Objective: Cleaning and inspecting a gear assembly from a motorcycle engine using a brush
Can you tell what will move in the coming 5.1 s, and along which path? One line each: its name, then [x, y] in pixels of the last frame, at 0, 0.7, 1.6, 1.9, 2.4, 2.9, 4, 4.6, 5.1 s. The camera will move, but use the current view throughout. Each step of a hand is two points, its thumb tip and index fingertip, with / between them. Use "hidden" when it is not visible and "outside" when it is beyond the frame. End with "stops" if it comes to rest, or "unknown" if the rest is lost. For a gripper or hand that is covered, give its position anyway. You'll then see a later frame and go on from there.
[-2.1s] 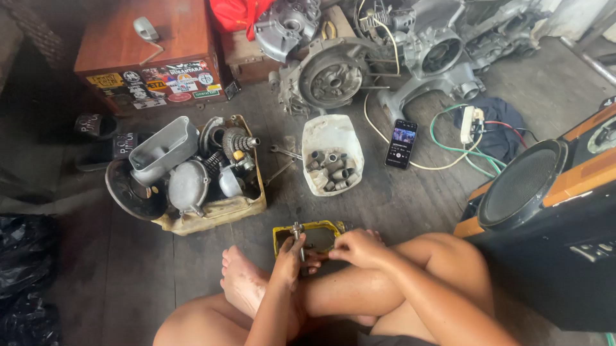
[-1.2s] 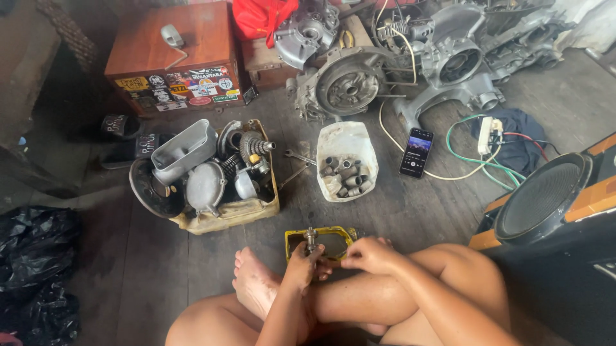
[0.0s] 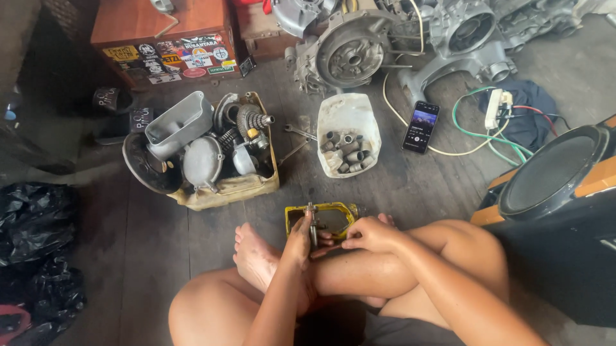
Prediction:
metal shaft with toothed sector gear: [313, 224] [315, 226] [313, 217] [310, 218] [292, 234] [306, 221] [308, 237] stops
red toothbrush: [330, 248] [337, 234] [337, 230] [337, 238] [328, 244] [338, 239] [338, 248] [333, 243] [334, 248]
left hand: [306, 210]/[314, 221] [302, 208]/[320, 218] [324, 221]/[315, 220] [317, 221]/[309, 217] [279, 218]/[296, 220] [311, 225]/[313, 222] [303, 230]/[311, 229] [297, 231]/[309, 228] [300, 232]/[310, 233]
right hand: [346, 245]/[350, 246] [345, 234]/[348, 235] [344, 231]/[349, 232] [345, 236]/[350, 240] [342, 248]/[339, 244] [350, 241]/[349, 240] [350, 249]/[347, 250] [345, 245]/[345, 244] [345, 250]/[343, 250]

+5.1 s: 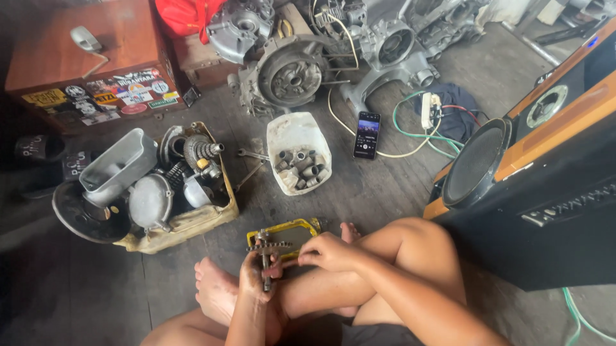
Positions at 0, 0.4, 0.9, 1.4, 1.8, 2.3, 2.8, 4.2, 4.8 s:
red toothbrush: [293, 261] [293, 253] [292, 270] [291, 256] [291, 266] [289, 256] [286, 274] [288, 253] [285, 261]
right hand: [303, 261]/[302, 261] [302, 254]/[304, 256] [307, 269]/[304, 272] [303, 252]/[302, 254] [302, 265]/[301, 264] [302, 254]/[300, 255] [302, 270]/[301, 274] [300, 250]/[301, 256] [298, 259]/[298, 257]

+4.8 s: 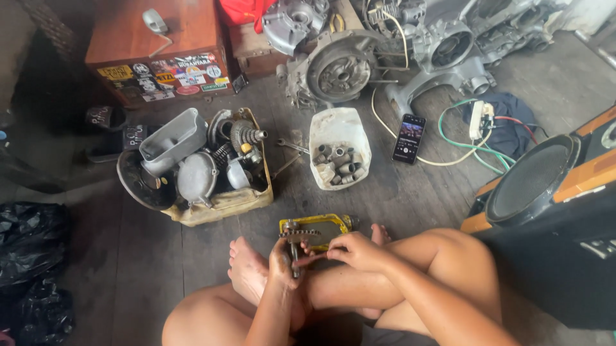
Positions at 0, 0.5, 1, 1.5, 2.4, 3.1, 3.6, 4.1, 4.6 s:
metal shaft with toothed sector gear: [294, 244] [295, 245] [296, 244] [297, 247] [296, 245] [286, 241] [288, 242] [306, 241] [327, 233]
red toothbrush: [318, 257] [321, 248] [319, 260] [320, 258] [317, 247] [319, 248] [324, 240] [329, 230] [360, 216]
left hand: [287, 237]/[299, 237] [288, 238]/[297, 234] [290, 235]/[300, 238] [292, 240]/[301, 240] [287, 239]/[296, 241] [276, 236]/[290, 232] [273, 228]/[288, 229] [300, 231]/[306, 238] [322, 261]/[315, 224]
right hand: [331, 256]/[330, 254] [333, 246]/[332, 249] [331, 259]/[330, 260] [334, 260]/[331, 262] [328, 245]/[328, 248] [330, 248]/[331, 253] [335, 241]/[336, 241] [326, 240]/[331, 234] [341, 228]/[348, 239]

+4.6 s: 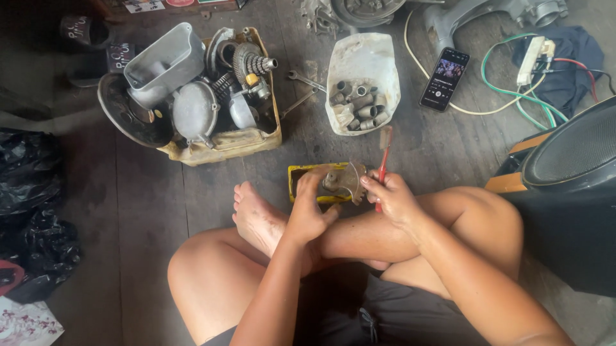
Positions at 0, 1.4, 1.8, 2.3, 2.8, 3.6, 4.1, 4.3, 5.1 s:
metal shaft with toothed sector gear: [344, 182] [322, 206] [319, 207] [315, 209] [317, 203] [321, 196] [321, 201] [321, 205] [321, 211]
red toothbrush: [384, 165] [349, 191] [355, 192] [350, 215] [351, 210] [352, 192] [353, 198] [351, 203] [343, 207]
left hand: [336, 211]/[331, 171] [322, 186]/[327, 202] [308, 188]/[324, 200] [303, 190]/[323, 201] [319, 187]/[328, 194] [313, 178]/[325, 191] [308, 179]/[317, 198] [308, 178]/[322, 199] [305, 177]/[323, 198]
right hand: [361, 178]/[368, 190] [364, 194]/[366, 197] [370, 194]/[372, 197] [362, 218]/[366, 220] [362, 209]/[366, 212] [367, 194]/[369, 194] [364, 201]/[365, 204] [364, 207]/[366, 209] [352, 208]/[354, 207]

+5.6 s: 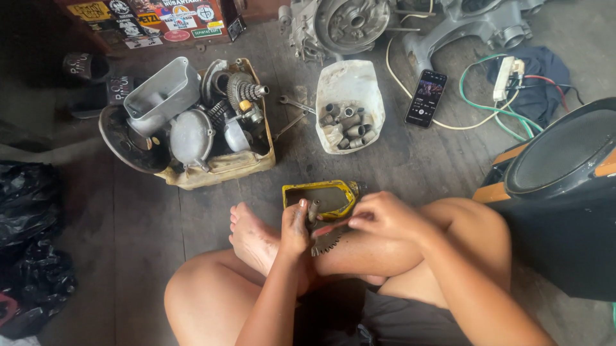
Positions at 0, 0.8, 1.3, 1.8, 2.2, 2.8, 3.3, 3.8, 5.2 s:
metal shaft with toothed sector gear: [319, 229] [312, 230] [312, 223] [305, 222] [308, 221] [314, 212] [314, 222] stops
red toothbrush: [340, 224] [340, 215] [331, 237] [337, 225] [342, 222] [349, 206] [344, 225] [342, 220] [341, 213]
left hand: [302, 198]/[318, 217] [291, 202]/[314, 218] [291, 198]/[312, 220] [290, 198]/[307, 215] [294, 198]/[312, 214] [309, 205]/[315, 212] [306, 201]/[314, 216] [299, 195]/[313, 215] [305, 201]/[312, 198]
right hand: [351, 224]/[356, 224] [355, 218]/[363, 218] [342, 237]/[350, 233] [348, 225]/[358, 224] [355, 225]/[362, 225] [361, 211]/[366, 214] [356, 227]/[361, 229] [354, 218]/[358, 223] [352, 212]/[359, 214]

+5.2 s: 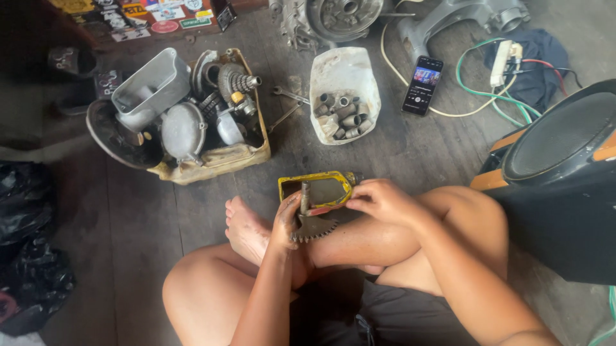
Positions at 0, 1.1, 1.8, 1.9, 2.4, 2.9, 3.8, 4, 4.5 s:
metal shaft with toothed sector gear: [307, 217] [313, 202] [323, 201] [324, 200] [321, 200] [320, 196] [309, 208] [312, 213] [313, 217]
red toothbrush: [337, 206] [332, 202] [345, 181] [347, 179] [353, 173] [354, 173] [330, 213] [338, 202] [340, 203]
left hand: [301, 194]/[308, 192] [300, 190]/[310, 192] [324, 214]/[325, 194] [324, 214]/[325, 194] [324, 214]/[326, 196] [327, 210]/[325, 194] [305, 198]/[303, 204] [300, 203]/[305, 205] [303, 209]/[303, 206]
right hand: [348, 205]/[355, 206] [343, 201]/[350, 202] [359, 181]/[363, 186] [361, 181]/[365, 185] [367, 177]/[375, 181] [365, 176]/[374, 182] [345, 211]/[351, 210] [353, 202]/[357, 202] [352, 203]/[358, 203]

